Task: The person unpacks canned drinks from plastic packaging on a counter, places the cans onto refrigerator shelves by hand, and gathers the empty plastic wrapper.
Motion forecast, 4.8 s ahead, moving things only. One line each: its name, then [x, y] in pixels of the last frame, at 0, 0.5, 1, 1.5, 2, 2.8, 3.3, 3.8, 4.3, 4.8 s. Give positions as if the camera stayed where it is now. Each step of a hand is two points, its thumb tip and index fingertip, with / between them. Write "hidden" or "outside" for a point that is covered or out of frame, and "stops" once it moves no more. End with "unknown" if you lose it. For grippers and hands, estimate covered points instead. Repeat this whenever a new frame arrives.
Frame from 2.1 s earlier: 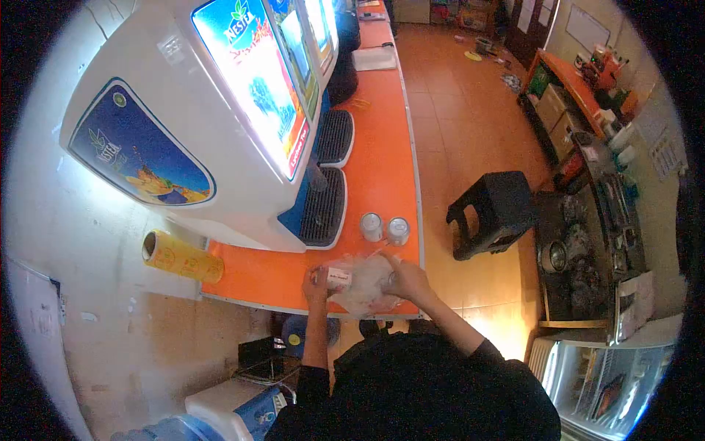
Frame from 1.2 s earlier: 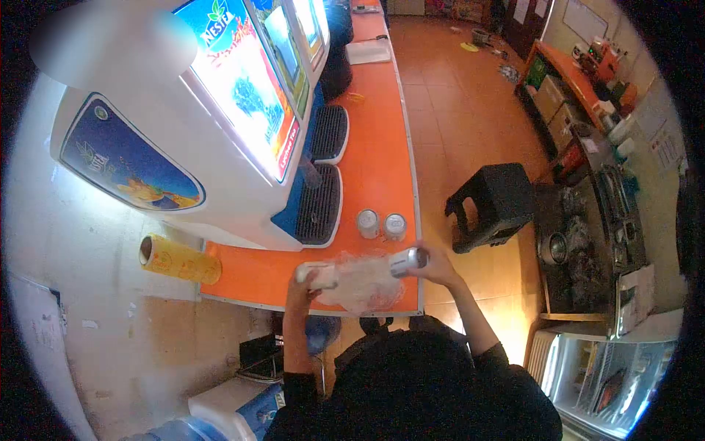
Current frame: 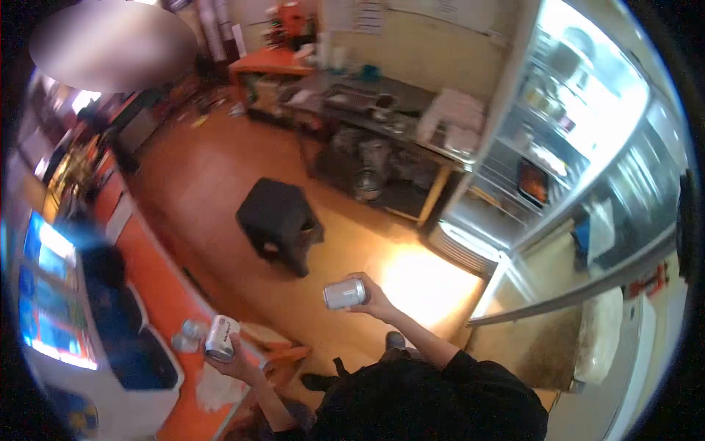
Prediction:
silver drink can with white label: [221, 338] [456, 197] [517, 135] [523, 123] hidden hidden hidden hidden hidden hidden
silver drink can with white label: [345, 293] [521, 215] [533, 138] hidden hidden hidden hidden hidden hidden hidden
left hand: [232, 333]/[207, 337] [465, 208]/[447, 182] [509, 144]/[521, 131] [517, 130]/[525, 116] [515, 134]/[513, 120] [517, 139]/[516, 132] [504, 158]/[505, 156] [425, 220]/[425, 216] [321, 321]/[315, 319] [214, 365]/[205, 359]
right hand: [347, 311]/[347, 280] [515, 219]/[526, 213] [528, 139]/[541, 140] [517, 130]/[524, 130] [527, 133]/[532, 133] [529, 136]/[533, 135] [525, 132]/[529, 132] [518, 134]/[524, 134] [328, 253]/[320, 243] [206, 336]/[190, 344]

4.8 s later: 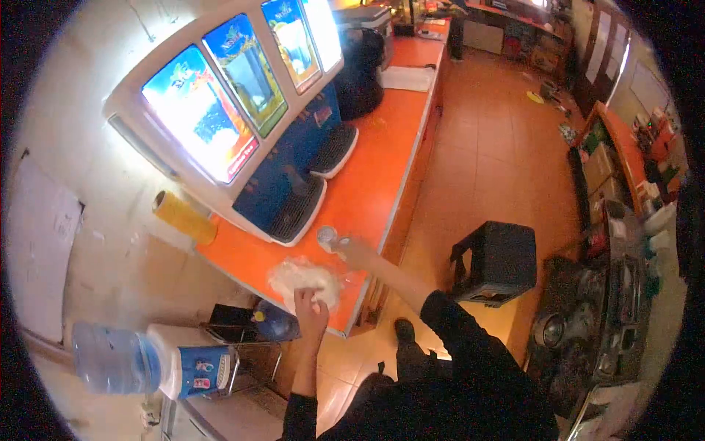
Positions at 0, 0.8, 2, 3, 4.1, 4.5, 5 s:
silver drink can with white label: [328, 238] [362, 261] hidden hidden hidden hidden hidden
silver drink can with white label: [345, 248] [461, 437] hidden hidden hidden hidden hidden
left hand: [318, 301]/[320, 290] [368, 269]/[356, 250] unknown
right hand: [347, 265]/[330, 248] outside unknown

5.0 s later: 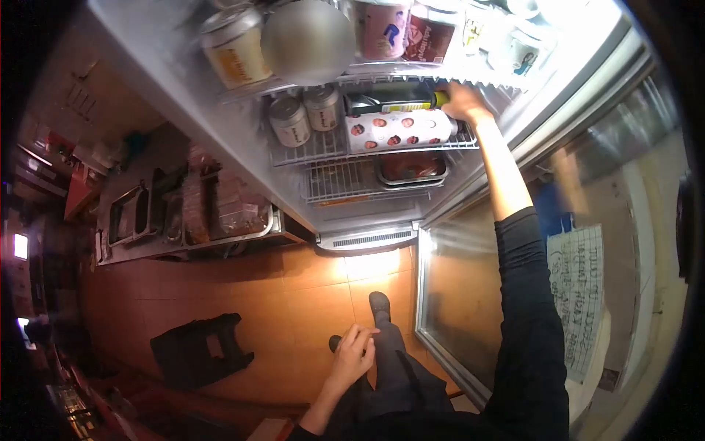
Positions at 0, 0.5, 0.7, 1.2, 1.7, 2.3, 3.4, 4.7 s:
dark glass bottle with yellow-green neck: [397, 101] [390, 83] [376, 81] [359, 90] [359, 92] [359, 92] [359, 92] hidden
bottle wrapped in white patterned paper: [399, 130] [399, 130] [399, 130] [399, 130] [390, 131] [417, 91] [375, 89] hidden
left hand: [371, 340]/[376, 332] [386, 319]/[392, 311] [378, 317]/[384, 309] [366, 323]/[372, 316] [355, 260]/[362, 256] [378, 293]/[384, 289] [382, 331]/[384, 327] outside
right hand: [448, 103]/[440, 87] [408, 87]/[433, 90] [378, 77]/[397, 79] [345, 83]/[354, 83] [423, 149]/[417, 109] [413, 110]/[444, 108] [404, 102]/[412, 94] outside

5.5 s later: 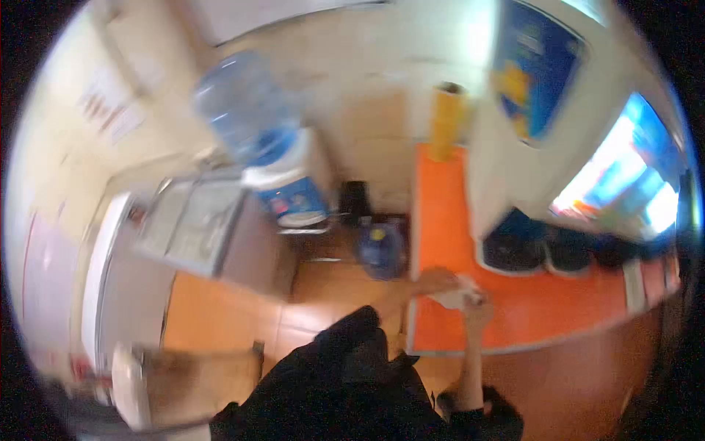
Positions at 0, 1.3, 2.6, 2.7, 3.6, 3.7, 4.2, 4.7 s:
clear plastic wrapper: [454, 293] [454, 291] [457, 294] [464, 295] [516, 306] [532, 310] [573, 302] [587, 297]
left hand: [461, 289]/[451, 288] [451, 307]/[458, 277] [459, 290]/[464, 285] [463, 291]/[469, 290] [511, 305]/[512, 293] [528, 309]/[527, 297] [572, 299]/[568, 294] [588, 297]/[581, 289]
right hand: [465, 297]/[472, 292] [468, 323]/[475, 316] [491, 270]/[495, 264] [480, 291]/[484, 283] [576, 323]/[576, 323] [583, 309]/[585, 308] [591, 285]/[602, 277] [596, 291]/[597, 289]

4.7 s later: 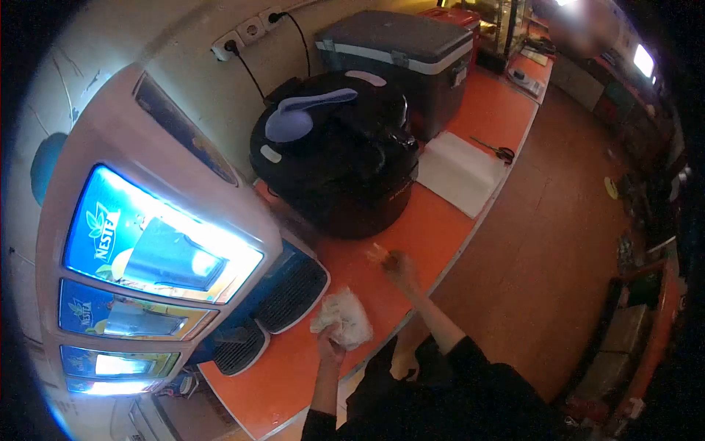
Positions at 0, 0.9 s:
small yellow scraps: [377, 254] [343, 314]
right hand: [386, 265]/[388, 258] [381, 258]/[380, 243]

